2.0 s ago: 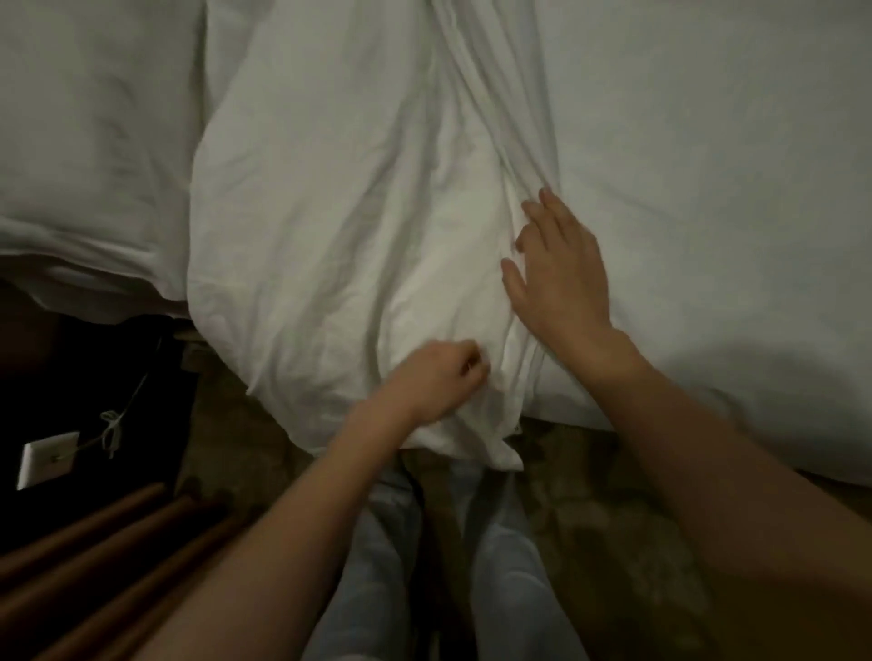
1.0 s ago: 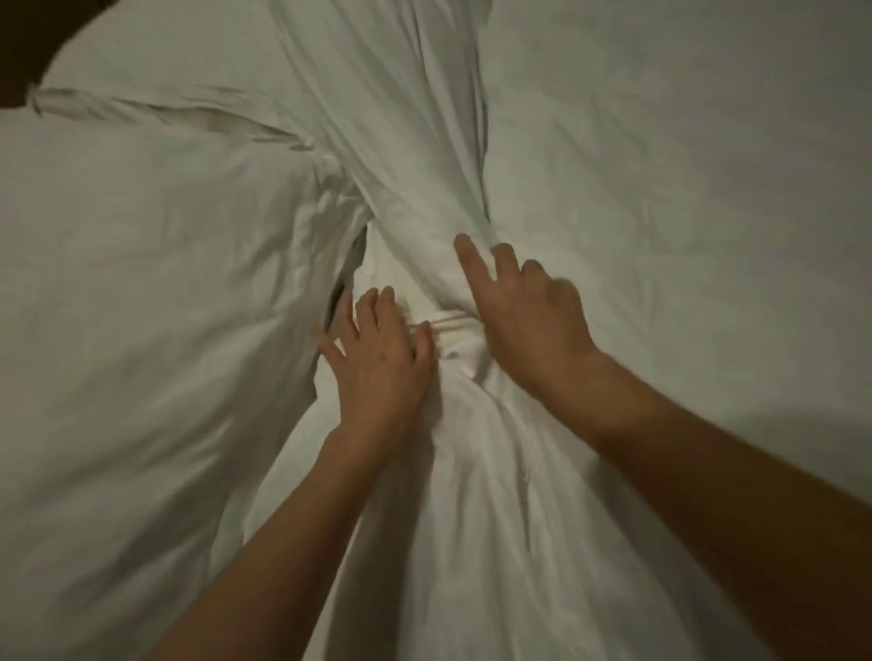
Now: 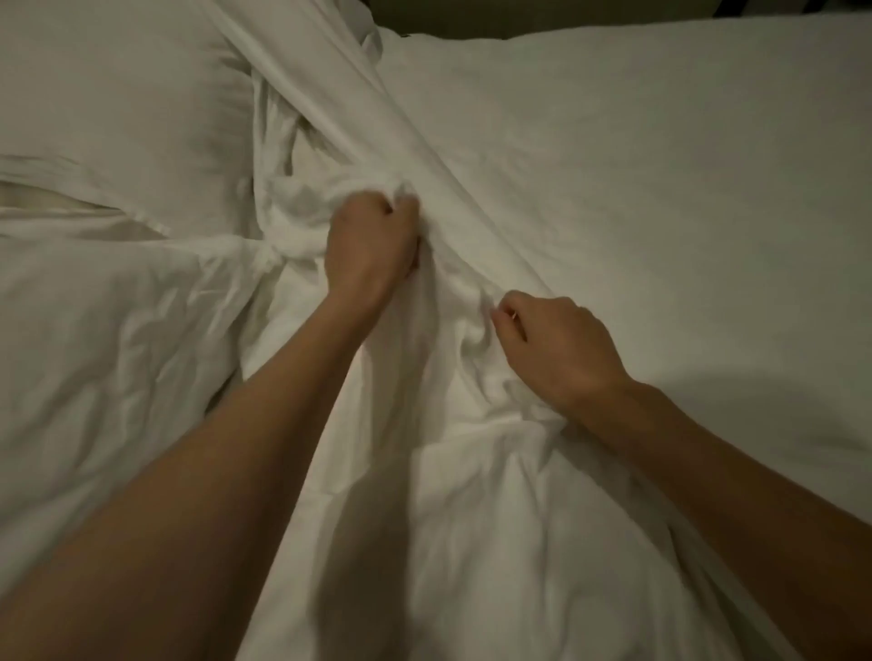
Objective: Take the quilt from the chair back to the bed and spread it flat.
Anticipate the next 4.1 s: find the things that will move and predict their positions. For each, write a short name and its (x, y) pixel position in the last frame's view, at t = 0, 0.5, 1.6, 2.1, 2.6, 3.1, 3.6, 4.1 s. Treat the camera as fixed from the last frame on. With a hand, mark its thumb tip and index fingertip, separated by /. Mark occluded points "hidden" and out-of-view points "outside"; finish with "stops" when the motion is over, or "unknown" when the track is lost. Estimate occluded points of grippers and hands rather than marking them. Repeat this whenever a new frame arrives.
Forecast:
white quilt: (531, 368) (579, 390) outside outside outside outside outside outside
left hand: (402, 193)/(414, 247) (517, 416)/(514, 366) outside outside outside outside outside outside
right hand: (495, 304)/(504, 326) (643, 476)/(650, 434) outside outside outside outside outside outside

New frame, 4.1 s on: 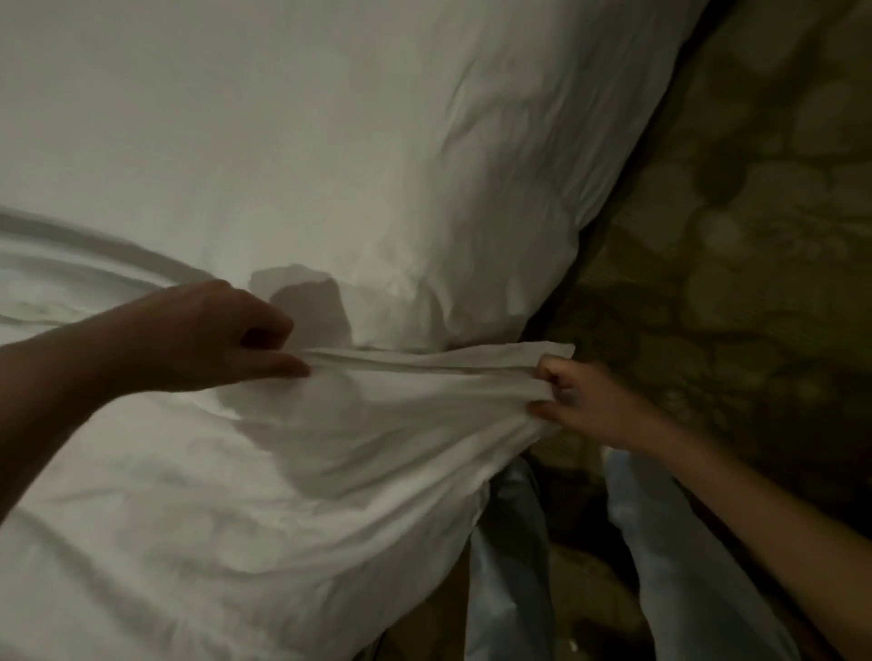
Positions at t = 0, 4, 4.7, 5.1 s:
white quilt: (341, 300) (207, 292) outside outside
left hand: (307, 372)/(254, 352) (256, 438)/(233, 419) outside outside
right hand: (522, 407)/(537, 400) (239, 419)/(261, 404) outside outside

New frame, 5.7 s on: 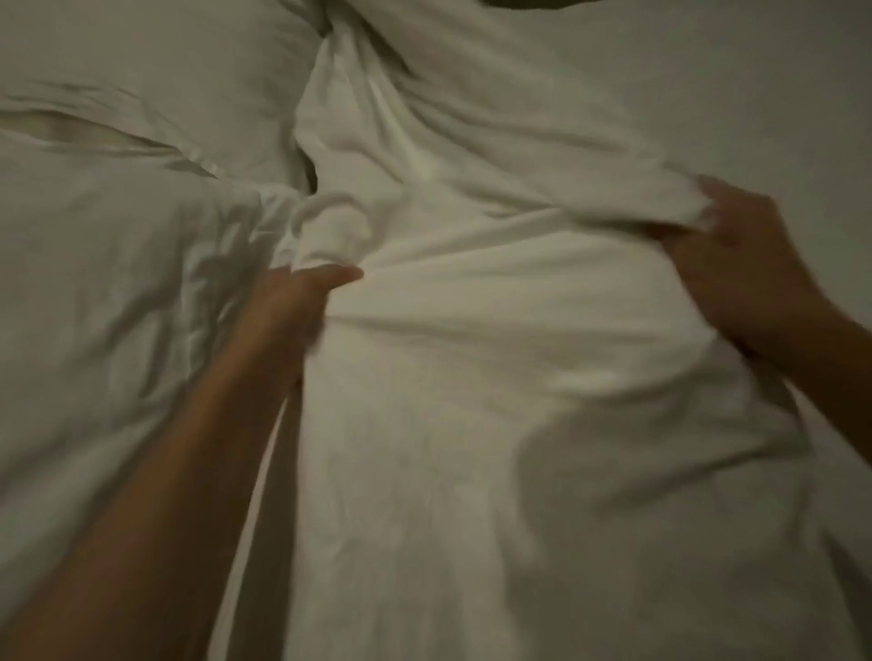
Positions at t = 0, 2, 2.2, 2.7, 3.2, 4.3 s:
white quilt: (545, 327) (733, 636) outside (736, 294) stops
left hand: (371, 277)/(350, 291) (708, 487)/(673, 436) outside outside unknown
right hand: (635, 206)/(628, 190) outside outside unknown

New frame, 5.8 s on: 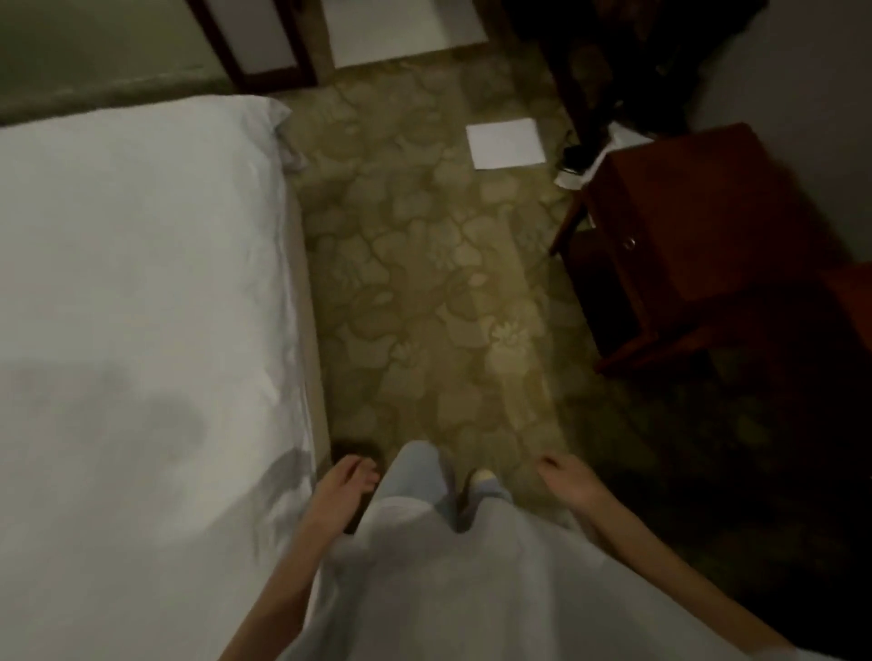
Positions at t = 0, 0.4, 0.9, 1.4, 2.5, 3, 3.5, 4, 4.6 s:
left hand: (363, 466)/(374, 470) (311, 335)/(319, 337) (304, 100)/(316, 105) (261, 50)/(271, 51) outside outside outside outside outside
right hand: (537, 463)/(528, 469) (447, 252)/(442, 258) (454, 114)/(453, 121) outside outside outside outside outside outside

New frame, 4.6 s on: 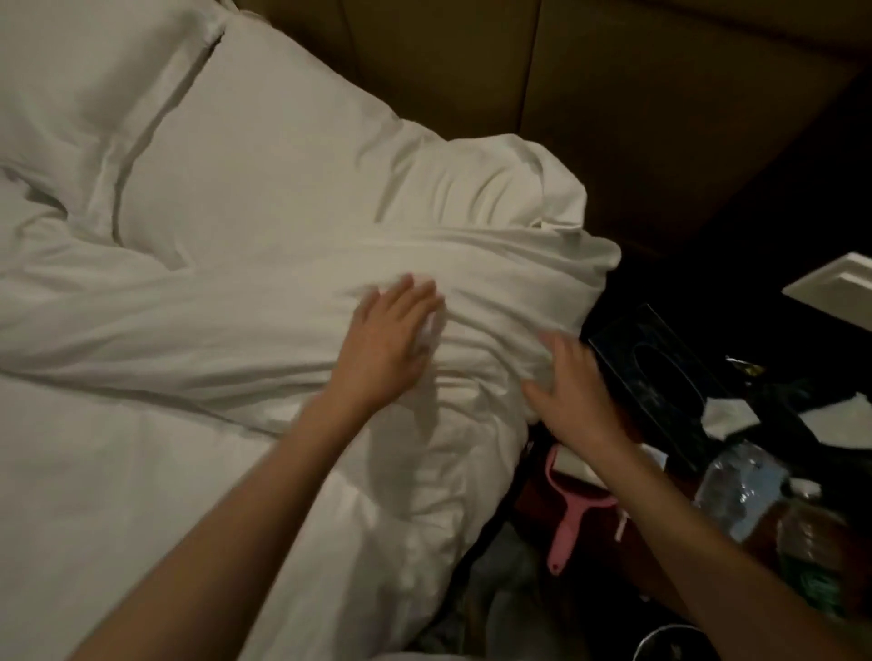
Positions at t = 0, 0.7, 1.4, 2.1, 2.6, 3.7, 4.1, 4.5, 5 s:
white quilt: (272, 423) (236, 465) outside outside outside outside outside outside outside
left hand: (428, 341)/(435, 289) (414, 380)/(390, 370) outside (174, 620)/(191, 606) (68, 444)/(96, 434) (7, 547)/(28, 555) (5, 573)/(16, 578) (100, 508)/(116, 507) (73, 531)/(77, 528)
right hand: (519, 374)/(536, 328) (475, 357)/(475, 343) outside (270, 603)/(287, 616) (38, 441)/(30, 412) (20, 486)/outside (87, 494)/(35, 517) (81, 492)/(77, 465) outside

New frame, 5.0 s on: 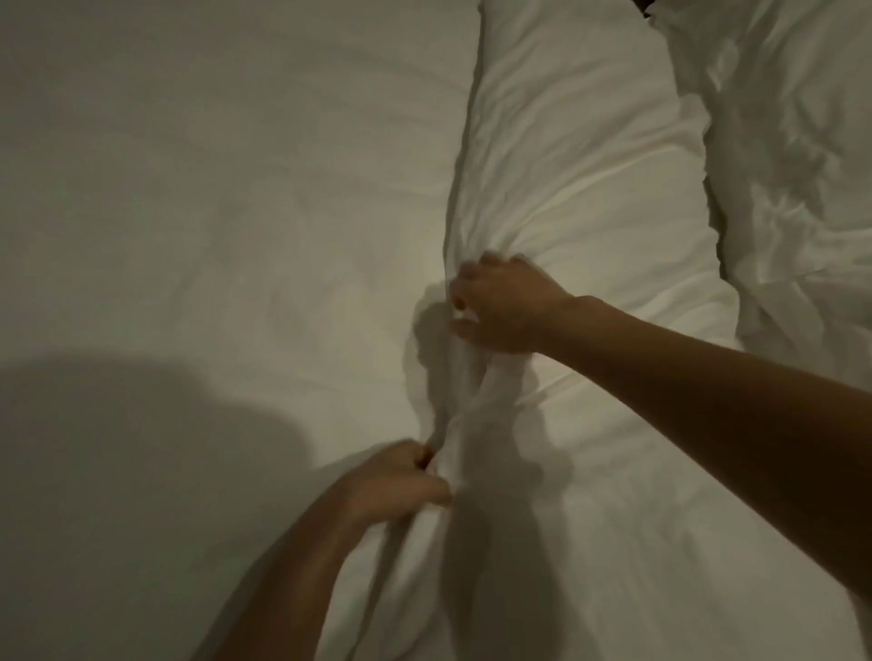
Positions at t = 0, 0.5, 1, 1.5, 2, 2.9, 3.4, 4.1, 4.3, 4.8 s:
white quilt: (422, 327) (445, 286) (489, 322) (609, 475) (583, 610) outside outside outside outside outside
left hand: (464, 496)/(457, 484) (509, 303)/(529, 320) (430, 341)/(413, 351) (510, 412)/(468, 464) outside outside outside outside outside outside
right hand: (441, 320)/(459, 309) (499, 259)/(513, 256) (732, 415)/(755, 442) outside outside outside outside outside outside outside

